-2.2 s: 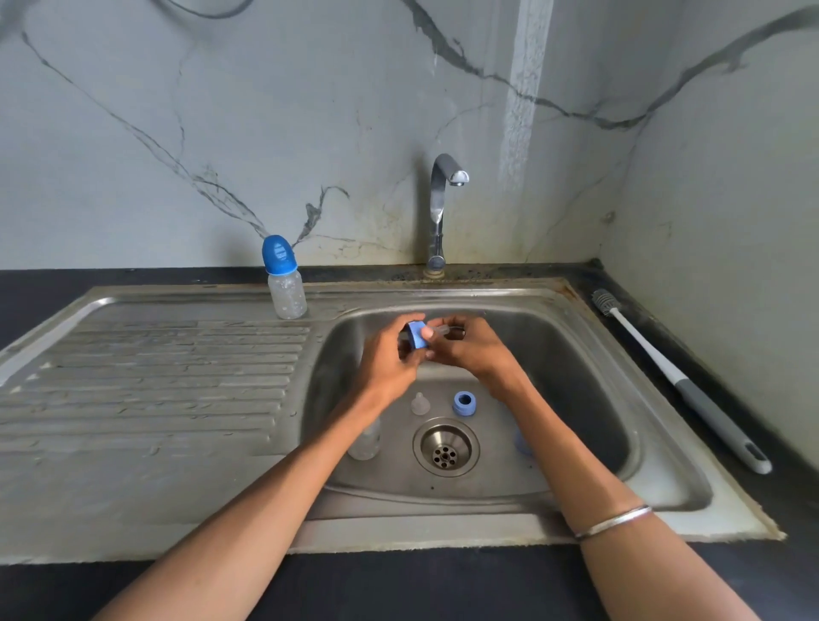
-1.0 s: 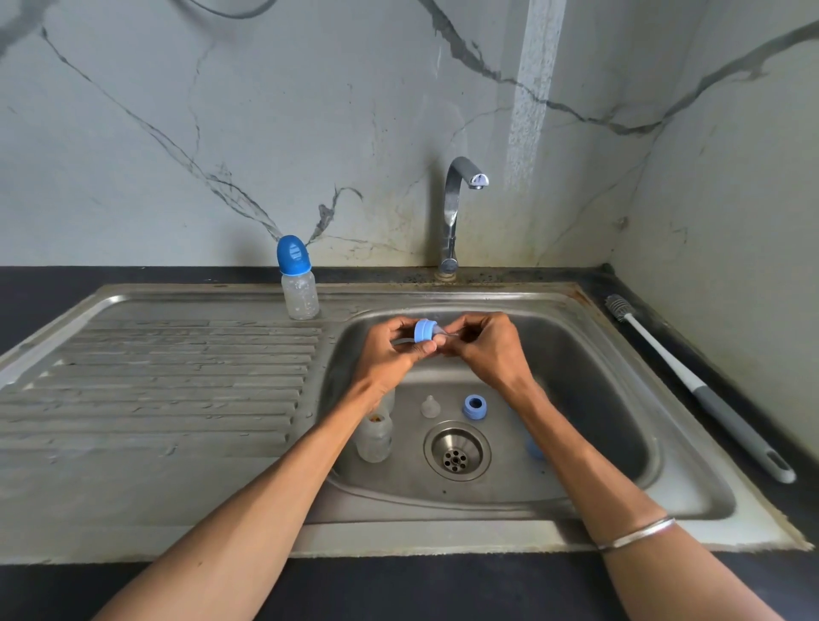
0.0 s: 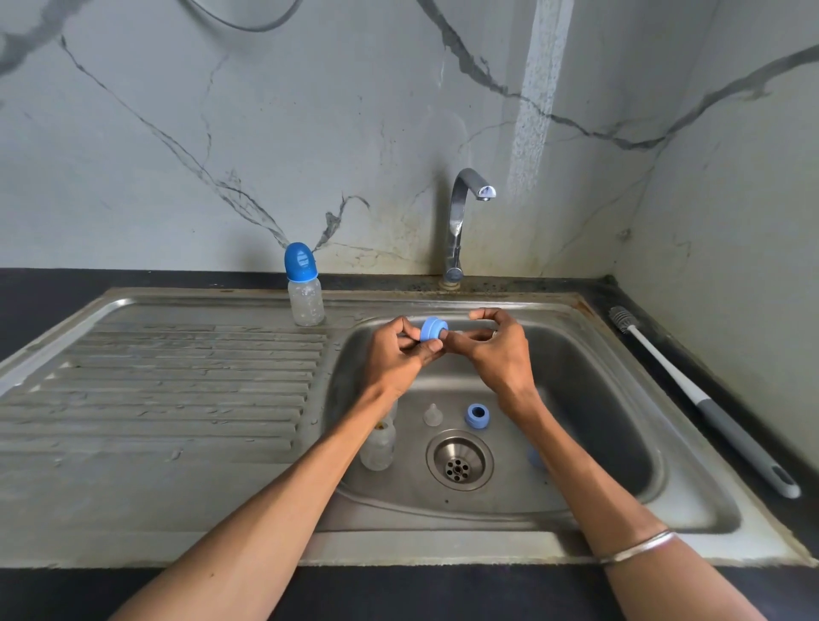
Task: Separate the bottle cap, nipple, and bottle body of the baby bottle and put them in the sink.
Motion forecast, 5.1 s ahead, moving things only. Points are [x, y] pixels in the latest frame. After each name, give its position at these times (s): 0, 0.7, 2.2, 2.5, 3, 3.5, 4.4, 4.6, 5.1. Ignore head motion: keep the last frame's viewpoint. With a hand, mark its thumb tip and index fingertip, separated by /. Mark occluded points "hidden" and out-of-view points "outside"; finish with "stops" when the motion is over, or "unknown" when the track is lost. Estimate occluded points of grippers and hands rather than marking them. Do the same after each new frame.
periwinkle blue screw ring: [434, 329] [430, 329] [441, 330] [442, 332] [456, 327] [471, 357] [497, 448] [495, 455] [493, 457]
clear bottle nipple: hidden hidden [452, 336] [453, 334] [433, 340] [434, 362] [444, 450] [437, 457] [432, 459]
left hand: [438, 349]/[420, 345] [435, 345]/[422, 347] [444, 337]/[440, 342] [440, 340]/[436, 342] [439, 352]/[436, 326] [444, 372]/[437, 361] [430, 443]/[441, 436] [426, 449]/[438, 444] [428, 442]/[433, 440]
right hand: [443, 335]/[469, 318] [442, 340]/[445, 327] [443, 350]/[445, 321] [446, 348]/[447, 318] [460, 341]/[460, 313] [471, 360]/[477, 345] [495, 453]/[500, 437] [496, 455]/[498, 443] [495, 459]/[495, 443]

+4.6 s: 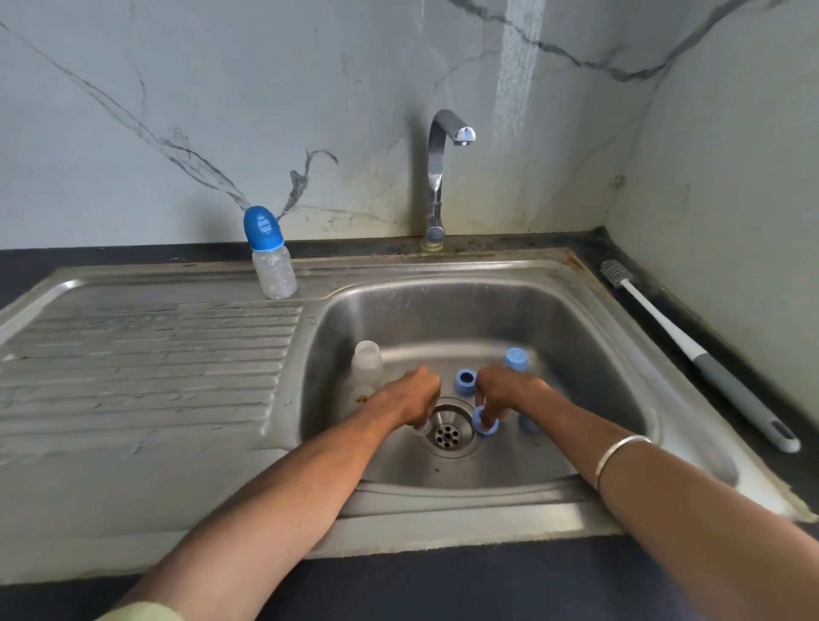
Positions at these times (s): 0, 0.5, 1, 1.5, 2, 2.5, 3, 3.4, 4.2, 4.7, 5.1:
clear baby bottle body: [275, 273] [275, 273] [275, 273] [275, 273] [275, 273] [275, 273] [318, 278] [373, 294] [385, 303] [393, 306] [395, 309]
blue dome bottle lid: [262, 225] [262, 225] [262, 225] [262, 225] [262, 225] [257, 224] [323, 228] [389, 251] [402, 259] [417, 267] [449, 256]
bright blue screw ring: [267, 247] [267, 247] [267, 247] [267, 247] [267, 247] [265, 245] [327, 255] [384, 272] [396, 282] [406, 288] [409, 289]
left hand: [413, 420]/[425, 414] [415, 413]/[420, 410] [410, 423]/[420, 402] [372, 329]/[390, 323] [241, 289]/[251, 281] [247, 275]/[241, 229] [334, 277]/[311, 239] [396, 290]/[387, 257] [414, 290]/[402, 260] [417, 302]/[409, 271] [418, 308]/[407, 284]
right hand: [486, 421]/[488, 408] [484, 425]/[484, 408] [481, 420]/[488, 401] [452, 342]/[446, 346] [330, 289]/[318, 282] [260, 251]/[280, 224] [317, 262]/[342, 243] [373, 270]/[397, 253] [394, 278]/[401, 241] [403, 276]/[413, 243] [446, 257]/[450, 234]

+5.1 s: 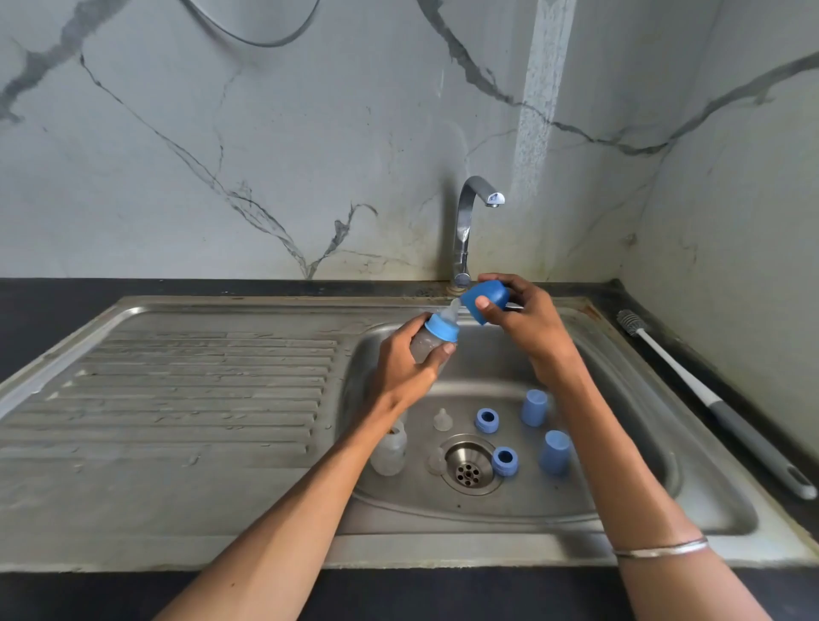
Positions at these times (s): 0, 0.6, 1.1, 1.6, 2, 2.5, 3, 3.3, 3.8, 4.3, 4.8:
clear baby bottle body: [426, 346] [438, 358] [445, 366] [449, 370] [447, 368] [437, 360] [447, 364] [446, 364] [448, 361] [443, 356] [440, 356]
blue dome bottle lid: [485, 300] [548, 448] [555, 490] [566, 499] [573, 503] stops
bright blue screw ring: [442, 328] [451, 336] [457, 345] [461, 349] [462, 350] [450, 341] [456, 337] [460, 336] [460, 336] [456, 333] [451, 330]
clear bottle nipple: [452, 310] [459, 318] [465, 327] [469, 332] [473, 334] [464, 333] [460, 321] [466, 320] [472, 321] [465, 317] [458, 313]
left hand: [449, 345]/[440, 323] [465, 361]/[447, 329] [476, 374]/[455, 334] [480, 380]/[457, 340] [479, 382]/[458, 337] [466, 378]/[449, 339] [473, 375]/[455, 341] [472, 375]/[459, 344] [484, 382]/[450, 344] [467, 371]/[448, 345] [466, 369]/[446, 343]
right hand: [477, 301]/[480, 280] [564, 467]/[543, 439] [568, 490]/[559, 474] [570, 482]/[565, 472] [567, 444]/[571, 427] [447, 344]/[462, 341] [440, 339]/[460, 331] [448, 337]/[452, 332] [459, 336]/[454, 329] [464, 345]/[458, 317] [461, 339]/[457, 311]

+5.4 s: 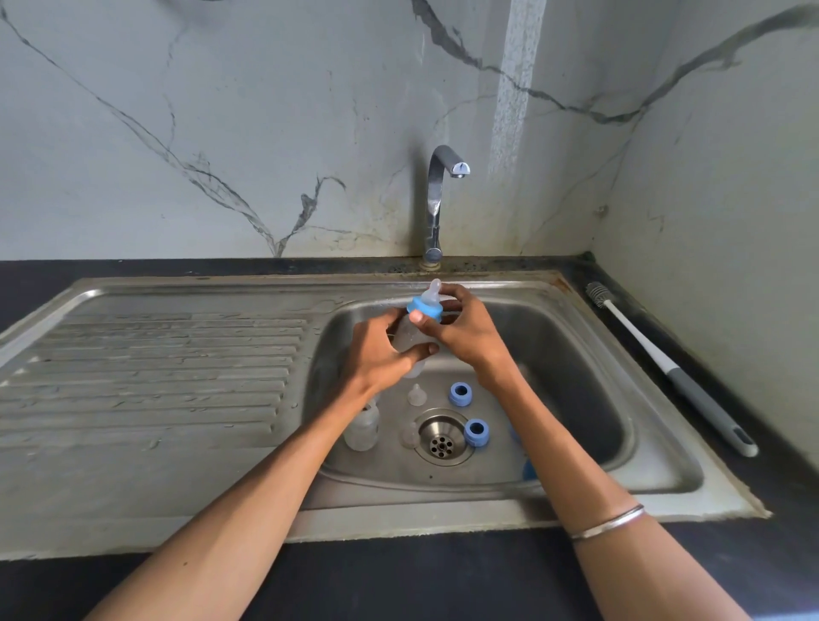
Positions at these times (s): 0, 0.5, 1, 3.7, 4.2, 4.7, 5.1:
clear baby bottle body: [412, 333] [409, 332] [412, 331] hidden [359, 454] stops
bright blue screw ring: [425, 309] [421, 307] [421, 305] [438, 356] [437, 352] [428, 328] [424, 325]
clear bottle nipple: [433, 291] [429, 289] [428, 287] [453, 349] [453, 344] [447, 328] [440, 324]
right hand: [410, 314]/[431, 289] [424, 312]/[436, 279] [429, 309]/[429, 282] [441, 372]/[442, 346] [441, 367]/[441, 341] [427, 339]/[433, 329] [439, 327]/[435, 321]

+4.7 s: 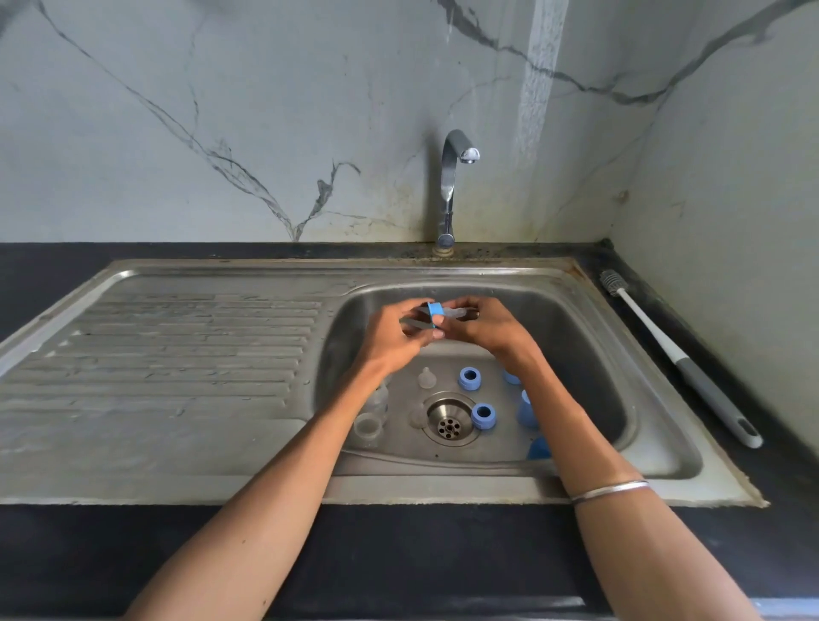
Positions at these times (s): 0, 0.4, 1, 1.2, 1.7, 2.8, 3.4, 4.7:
bright blue screw ring: [435, 312] [431, 308] [431, 309] [429, 308] [429, 302] [427, 305] [427, 301] [456, 290]
clear bottle nipple: [454, 312] [447, 309] [446, 309] [445, 309] [449, 300] [442, 307] [439, 308] [428, 306]
left hand: [442, 341]/[433, 306] [437, 329]/[431, 292] [427, 329]/[432, 298] [425, 328]/[430, 299] [431, 316]/[435, 290] [429, 312]/[433, 303] [427, 309]/[431, 304] [437, 317]/[436, 301]
right hand: [433, 323]/[441, 314] [446, 311]/[442, 305] [441, 311]/[441, 307] [439, 312]/[440, 308] [442, 302]/[441, 289] [445, 310]/[441, 297] [438, 312]/[441, 305] [449, 305]/[458, 282]

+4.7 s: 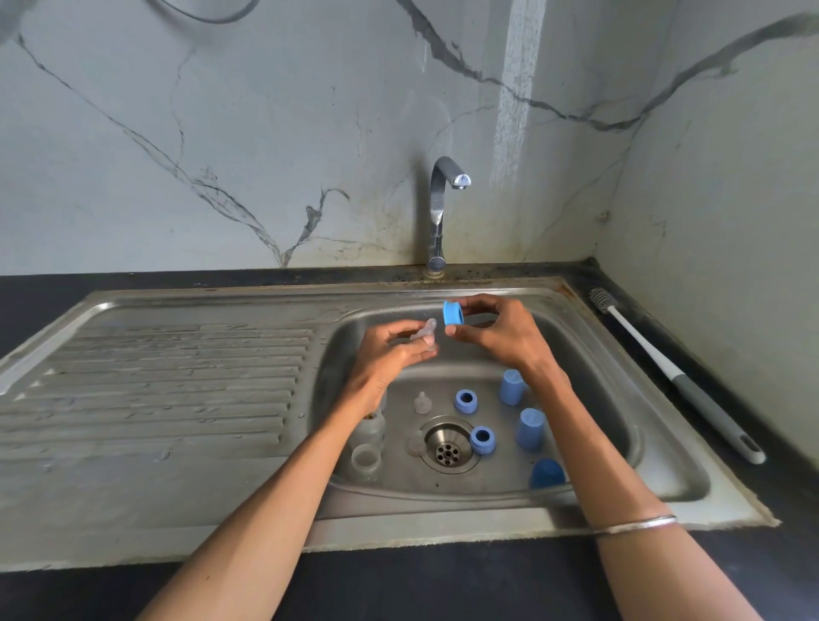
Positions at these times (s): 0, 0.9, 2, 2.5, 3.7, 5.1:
bright blue screw ring: [453, 315] [474, 419] [487, 484] [488, 485] [495, 483] hidden
clear bottle nipple: [425, 332] [428, 437] hidden hidden hidden hidden
left hand: [434, 342]/[433, 325] [424, 447]/[426, 431] [424, 480]/[428, 477] [427, 478]/[427, 468] [429, 380]/[436, 374] [634, 359]/[616, 344]
right hand: [446, 330]/[453, 306] [484, 435]/[474, 413] [494, 488]/[492, 461] [497, 484]/[497, 468] [488, 386]/[491, 376] [689, 395]/[697, 389]

